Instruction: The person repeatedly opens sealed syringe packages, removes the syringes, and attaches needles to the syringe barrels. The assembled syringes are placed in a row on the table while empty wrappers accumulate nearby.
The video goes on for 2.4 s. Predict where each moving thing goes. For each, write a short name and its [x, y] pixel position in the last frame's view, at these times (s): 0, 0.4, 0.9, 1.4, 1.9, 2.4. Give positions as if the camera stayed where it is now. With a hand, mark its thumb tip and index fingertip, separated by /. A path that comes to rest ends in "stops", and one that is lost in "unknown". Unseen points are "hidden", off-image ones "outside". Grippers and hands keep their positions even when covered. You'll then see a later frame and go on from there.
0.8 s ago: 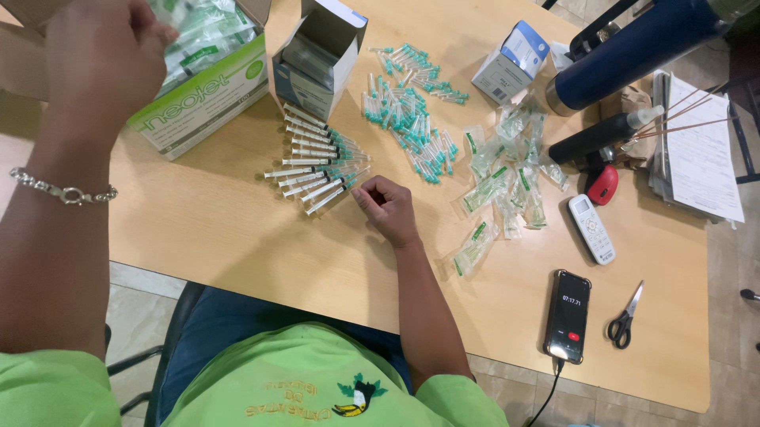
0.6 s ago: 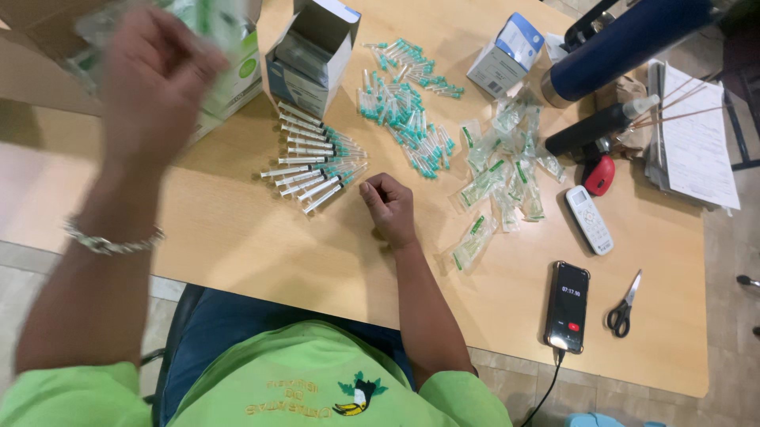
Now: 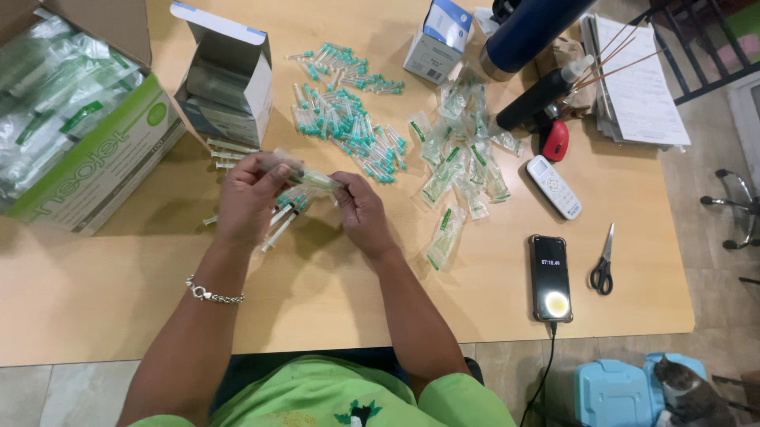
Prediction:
syringe in clear and green wrapper: [303, 176] [309, 178] [319, 191] [318, 192] [331, 190] [314, 192]
left hand: [290, 166]/[285, 161] [298, 173]/[296, 171] [315, 190]/[308, 201] [315, 190]/[299, 200] [326, 207]/[309, 214] [317, 190]/[321, 181]

